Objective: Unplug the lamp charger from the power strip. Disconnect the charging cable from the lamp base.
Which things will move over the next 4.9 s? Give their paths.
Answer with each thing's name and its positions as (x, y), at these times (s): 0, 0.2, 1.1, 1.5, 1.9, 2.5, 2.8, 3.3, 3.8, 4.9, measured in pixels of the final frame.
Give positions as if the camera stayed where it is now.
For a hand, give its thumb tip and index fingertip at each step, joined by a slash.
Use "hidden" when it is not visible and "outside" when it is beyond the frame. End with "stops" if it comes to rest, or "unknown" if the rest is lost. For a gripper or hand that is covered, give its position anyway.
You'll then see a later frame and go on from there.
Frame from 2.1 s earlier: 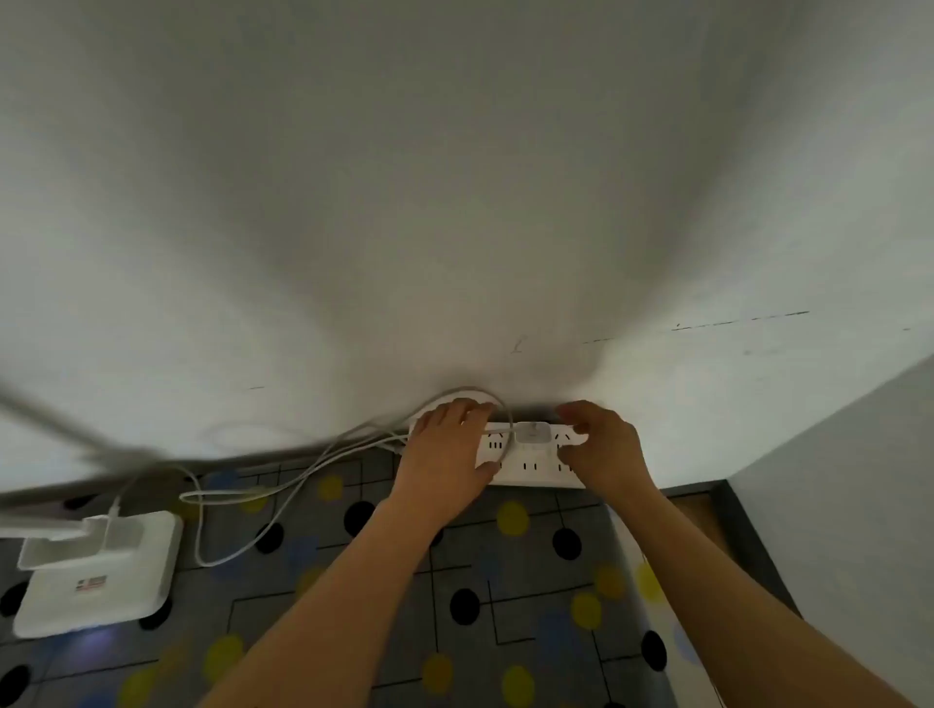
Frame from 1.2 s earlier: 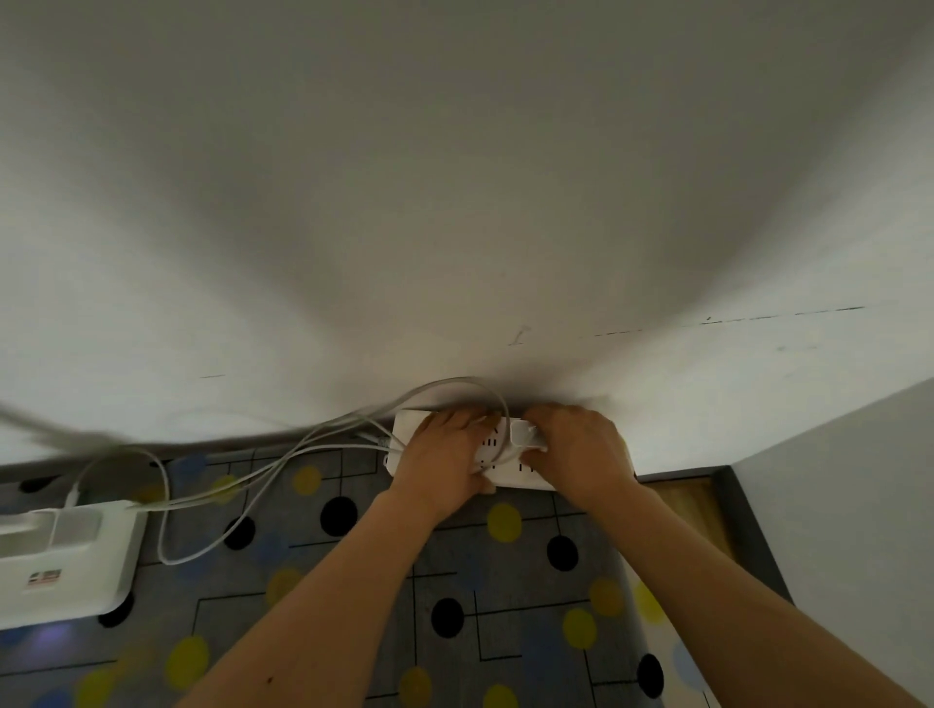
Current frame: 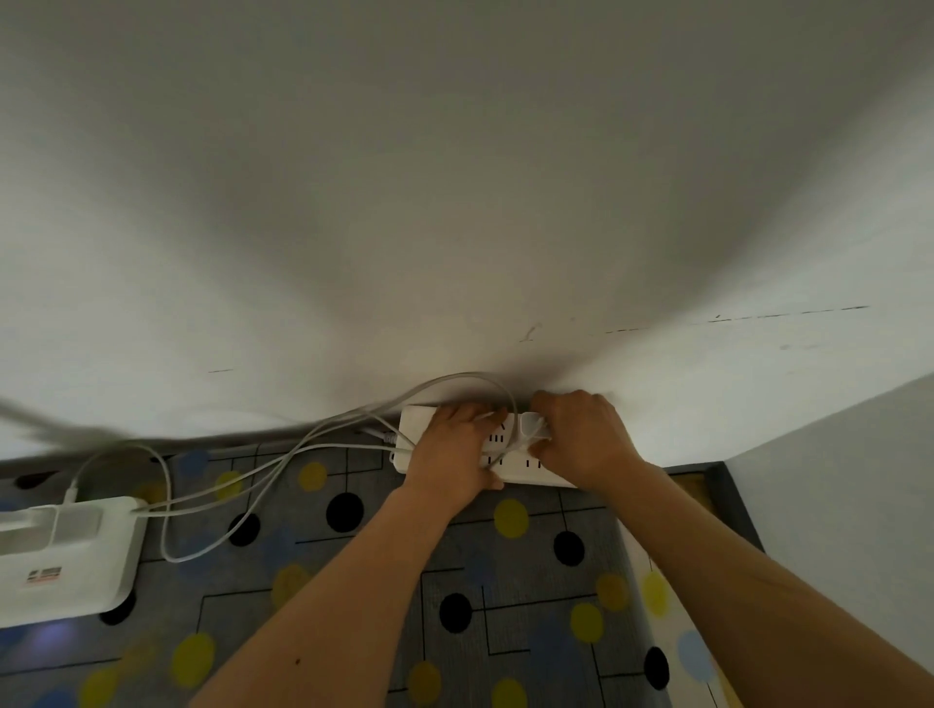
white desk lamp: (55, 549) (55, 549) (55, 549) (55, 549) (56, 509) (4, 489) outside outside outside outside
white charger with cable: (531, 426) (533, 422) (383, 616) (297, 628) (297, 628) (297, 628) (297, 628) (297, 628) (307, 638) (331, 614)
left hand: (502, 482)/(503, 400) (501, 482)/(502, 401) (359, 493)/(368, 426) (253, 514)/(252, 467) (68, 527)/outside outside outside outside outside outside
right hand: (530, 434)/(535, 415) (528, 435)/(538, 420) (432, 523)/(425, 534) (384, 483)/(398, 422) (273, 483)/(265, 454) (191, 522)/(183, 519) (144, 537)/(141, 530) (64, 567)/(58, 526) (104, 603)/(127, 603) (146, 576)/(161, 593)

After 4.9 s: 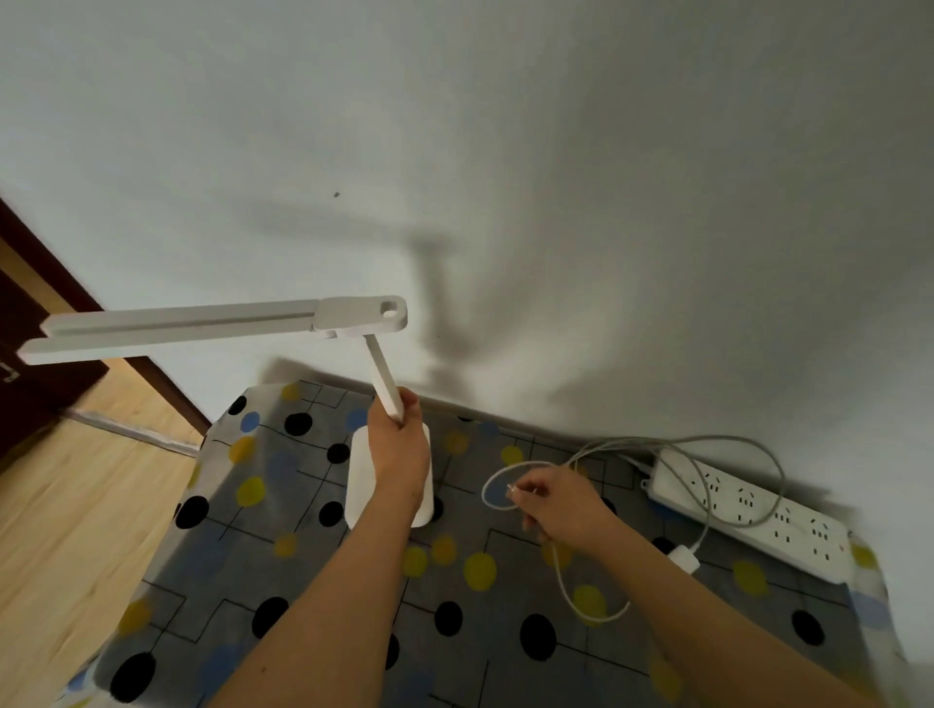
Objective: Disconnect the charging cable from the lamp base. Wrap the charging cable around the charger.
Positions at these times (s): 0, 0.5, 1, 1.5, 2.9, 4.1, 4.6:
white desk lamp: (387, 391) (402, 402) (404, 409) stops
white charger with cable: (683, 559) (679, 556) (660, 580) (691, 559) (684, 343) (678, 474) (683, 406)
left hand: (412, 404)/(416, 402) (421, 405)/(424, 399) (453, 441)/(443, 445) (704, 578)/(669, 534) (678, 358)/(662, 318) (683, 446)/(668, 384) (655, 376)/(670, 370)
right hand: (513, 486)/(510, 504) (515, 488)/(512, 499) (582, 504)/(573, 498) (722, 532)/(712, 522) (641, 430)/(625, 401) (697, 366)/(696, 374) (736, 376)/(727, 380)

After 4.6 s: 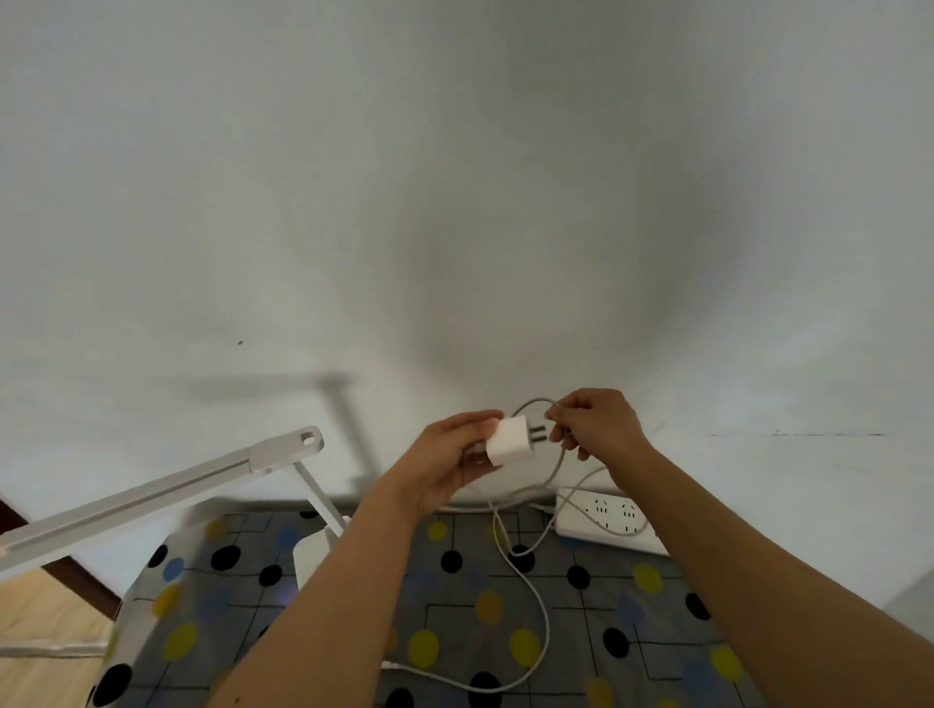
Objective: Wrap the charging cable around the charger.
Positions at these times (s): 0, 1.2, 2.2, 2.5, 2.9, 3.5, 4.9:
white charger with cable: (509, 439) (477, 467) (457, 501) (461, 474) (451, 502) (461, 511) (416, 502)
left hand: (497, 425)/(508, 418) (500, 377)/(511, 407) (478, 416)/(485, 438) (479, 387)/(489, 407) (474, 408)/(481, 427) (503, 414)/(511, 451) (471, 391)/(482, 420)
right hand: (552, 412)/(548, 417) (511, 505)/(493, 471) (562, 450)/(562, 447) (494, 528)/(498, 527) (536, 399)/(535, 417) (537, 339)/(520, 367) (590, 479)/(581, 459)

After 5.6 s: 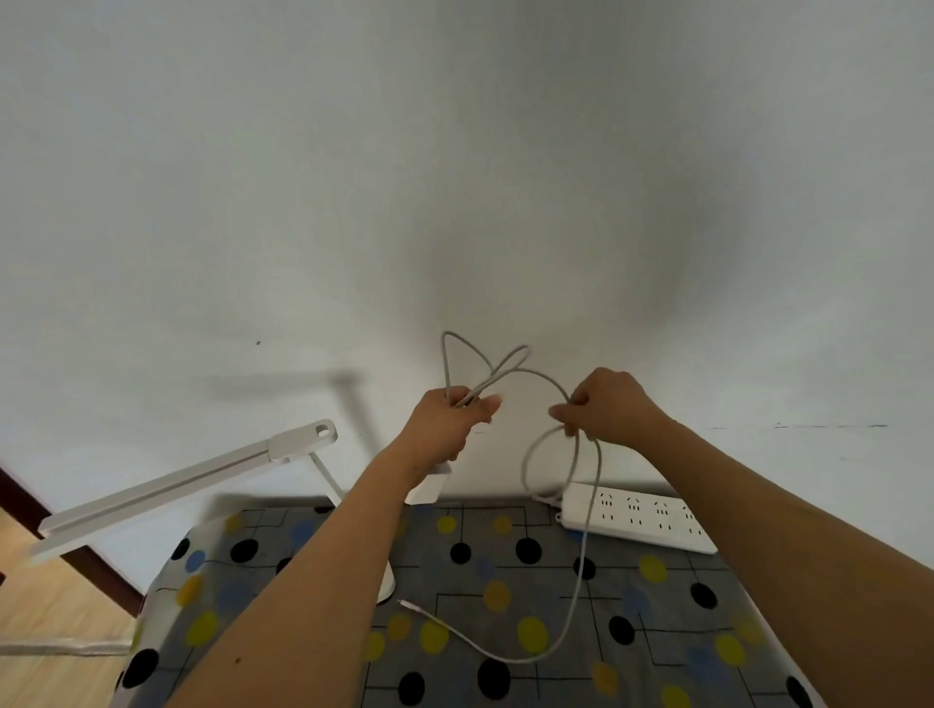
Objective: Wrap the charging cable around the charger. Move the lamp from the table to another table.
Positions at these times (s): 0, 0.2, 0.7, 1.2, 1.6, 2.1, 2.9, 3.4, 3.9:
white charger with cable: (429, 485) (448, 497) (460, 512) (466, 513) (460, 501) (471, 468) (438, 491) (424, 503) (326, 514)
left hand: (498, 391)/(491, 419) (509, 380)/(511, 416) (523, 434)/(519, 439) (511, 413)/(489, 422) (512, 401)/(501, 427) (467, 343)/(477, 369) (521, 417)/(503, 407) (476, 414)/(478, 434) (351, 529)/(351, 552)
right hand: (550, 406)/(567, 430) (542, 370)/(552, 402) (528, 366)/(523, 383) (550, 412)/(558, 438) (526, 339)/(523, 354) (498, 505)/(500, 502) (526, 372)/(550, 408) (501, 366)/(496, 369) (390, 482)/(378, 471)

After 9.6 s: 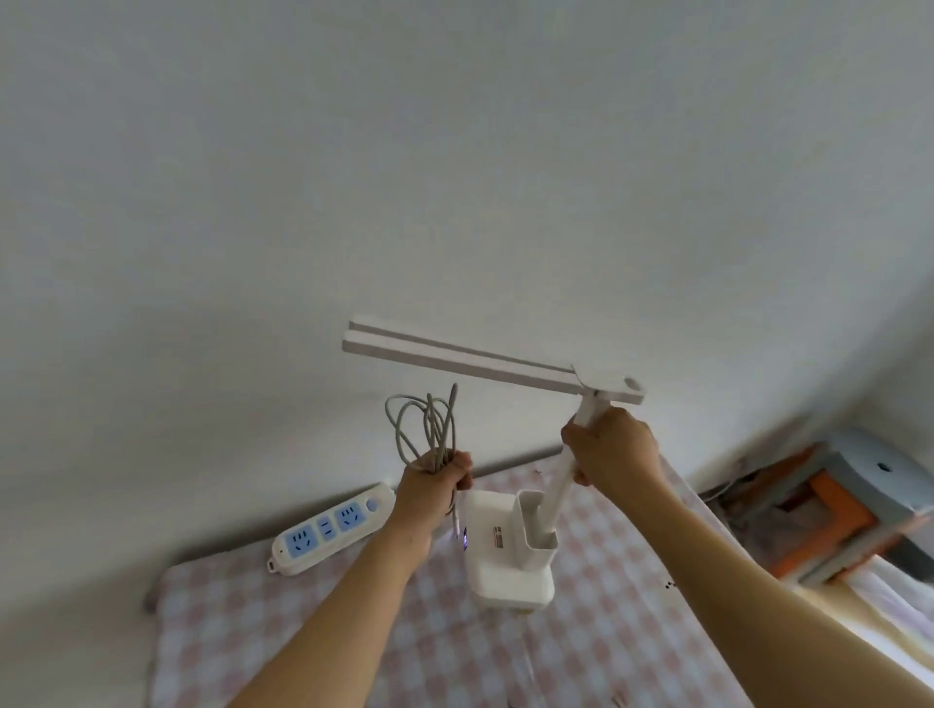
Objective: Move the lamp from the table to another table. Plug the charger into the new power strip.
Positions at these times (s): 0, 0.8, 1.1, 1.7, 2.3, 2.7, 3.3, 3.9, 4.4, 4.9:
white desk lamp: (559, 489) (536, 455) (537, 452) (545, 457) (538, 456) (538, 450) (537, 451) (544, 451) (531, 464) (511, 451)
white charger with cable: (426, 438) (433, 450) (431, 414) (492, 518) (496, 527) (466, 543) (345, 612) (512, 609) stops
left hand: (467, 455)/(473, 474) (466, 452)/(468, 462) (469, 459)/(474, 477) (481, 464)/(480, 470) (454, 481)/(460, 495) (434, 496)/(440, 503) (459, 555)/(408, 537) (440, 462)/(441, 439) (520, 439)/(551, 433) (515, 417)/(507, 434)
right hand: (574, 430)/(575, 453) (551, 413)/(552, 427) (551, 407)/(548, 418) (549, 415)/(552, 436) (540, 472)/(537, 450) (528, 423)/(533, 420) (539, 445)/(547, 416) (567, 408)/(548, 413) (542, 406)/(533, 413) (604, 445)/(589, 435)

